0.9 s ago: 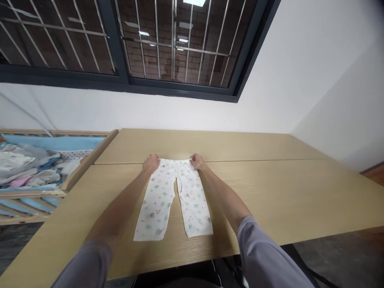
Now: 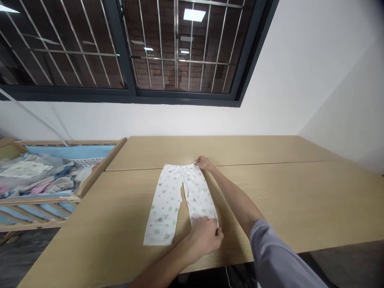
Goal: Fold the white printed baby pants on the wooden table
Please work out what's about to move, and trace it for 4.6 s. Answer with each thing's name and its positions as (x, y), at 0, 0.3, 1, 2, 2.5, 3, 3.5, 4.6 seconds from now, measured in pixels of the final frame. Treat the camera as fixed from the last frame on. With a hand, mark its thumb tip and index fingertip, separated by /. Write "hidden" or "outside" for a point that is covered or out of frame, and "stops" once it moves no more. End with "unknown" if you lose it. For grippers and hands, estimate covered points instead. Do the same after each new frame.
white printed baby pants: (182, 200) (174, 199) (167, 207) (166, 201) (166, 201) (166, 201) (173, 215) (174, 190)
left hand: (217, 229)/(214, 237) (186, 224)/(180, 242) (143, 241)/(143, 254) (166, 263)/(168, 241) (168, 264)/(169, 245) (159, 244)/(167, 243) (158, 279)/(171, 269) (167, 172)/(168, 172)
right hand: (196, 165)/(197, 163) (184, 160)/(185, 156) (164, 163)/(166, 162) (162, 218)/(152, 208) (169, 179)/(163, 172) (166, 222)/(161, 216) (183, 278)/(178, 261) (181, 171)/(179, 170)

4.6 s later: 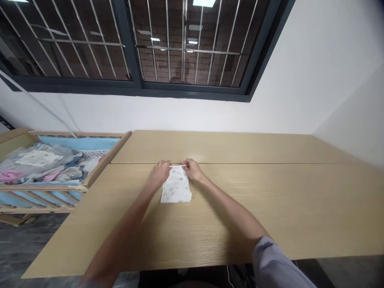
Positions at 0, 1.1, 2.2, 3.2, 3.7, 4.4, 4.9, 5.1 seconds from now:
white printed baby pants: (176, 185) (175, 181) (175, 181) (177, 179) (178, 180) (178, 180) (180, 175) (179, 174)
left hand: (170, 168)/(172, 168) (186, 217)/(176, 205) (161, 205)/(169, 202) (167, 172)/(168, 174) (184, 186)/(178, 172) (179, 194)/(175, 179) (169, 180)/(173, 176) (171, 180)/(170, 177)
right hand: (185, 167)/(183, 166) (168, 205)/(157, 198) (186, 202)/(184, 198) (187, 170)/(186, 169) (180, 190)/(177, 171) (185, 195)/(186, 171) (188, 178)/(184, 171) (187, 167)/(188, 159)

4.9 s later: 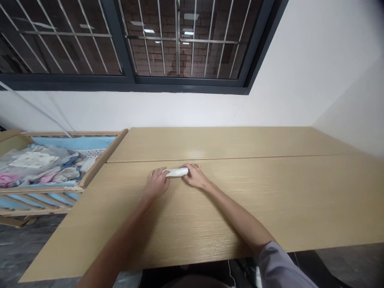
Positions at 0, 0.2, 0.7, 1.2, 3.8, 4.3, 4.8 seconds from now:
white printed baby pants: (177, 172) (176, 172) (179, 185) (177, 178) hidden outside (150, 242)
left hand: (167, 178)/(170, 173) (168, 178)/(167, 175) (173, 189)/(169, 190) (191, 209)/(184, 202) unknown
right hand: (186, 175)/(182, 168) (184, 164)/(185, 156) (178, 173)/(178, 165) (173, 206)/(159, 198) unknown

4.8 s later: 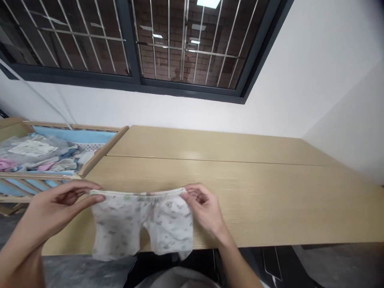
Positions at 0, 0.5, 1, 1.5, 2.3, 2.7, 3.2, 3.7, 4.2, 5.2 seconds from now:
white printed baby pants: (144, 222) (174, 197) (176, 193) (175, 193) (162, 191) (159, 199) (159, 198) (156, 193) (156, 193) (162, 201)
left hand: (100, 191)/(94, 189) (158, 154)/(157, 154) (164, 156)/(162, 157) (212, 219)/(200, 223) (167, 219)/(162, 236) (140, 230)/(138, 247) (144, 231)/(145, 226) (155, 251)/(155, 232) (156, 248)/(156, 230) (142, 255)/(157, 249)
right hand: (182, 195)/(182, 192) (194, 154)/(195, 155) (191, 159)/(191, 159) (191, 160)/(192, 160) (173, 153)/(174, 149) (161, 158)/(160, 155) (148, 162)/(150, 161) (145, 237)/(133, 223) (161, 172)/(156, 166) (169, 258)/(163, 245)

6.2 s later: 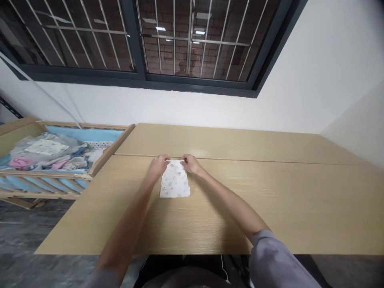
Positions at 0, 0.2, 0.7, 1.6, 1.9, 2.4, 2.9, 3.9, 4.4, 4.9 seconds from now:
left hand: (168, 162)/(170, 162) (169, 162)/(171, 161) (177, 211)/(174, 205) (172, 209)/(171, 199) (161, 202)/(168, 198) (164, 192)/(165, 195) (167, 166)/(168, 168) (182, 182)/(176, 168) (177, 181)/(169, 167) (176, 186)/(175, 172)
right hand: (182, 163)/(181, 163) (182, 164)/(180, 165) (158, 206)/(147, 193) (174, 174)/(168, 164) (184, 197)/(182, 190) (189, 193)/(186, 194) (189, 167)/(188, 167) (179, 182)/(179, 168) (182, 181)/(189, 165) (186, 185)/(183, 170)

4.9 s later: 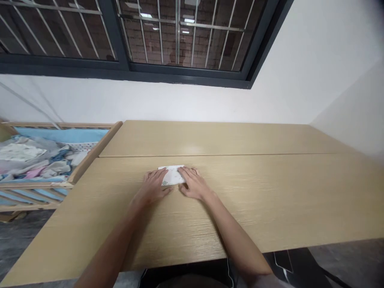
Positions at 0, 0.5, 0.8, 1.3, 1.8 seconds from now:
white printed baby pants: (172, 175) (176, 172) (180, 182) (177, 183) (176, 177)
left hand: (171, 188)/(170, 172) (167, 176)/(168, 173) (177, 186)/(171, 175) (172, 182)/(165, 176) (195, 208)/(183, 198)
right hand: (182, 186)/(178, 170) (184, 174)/(187, 162) (183, 168)/(187, 159) (176, 167)/(175, 161) (175, 201)/(162, 190)

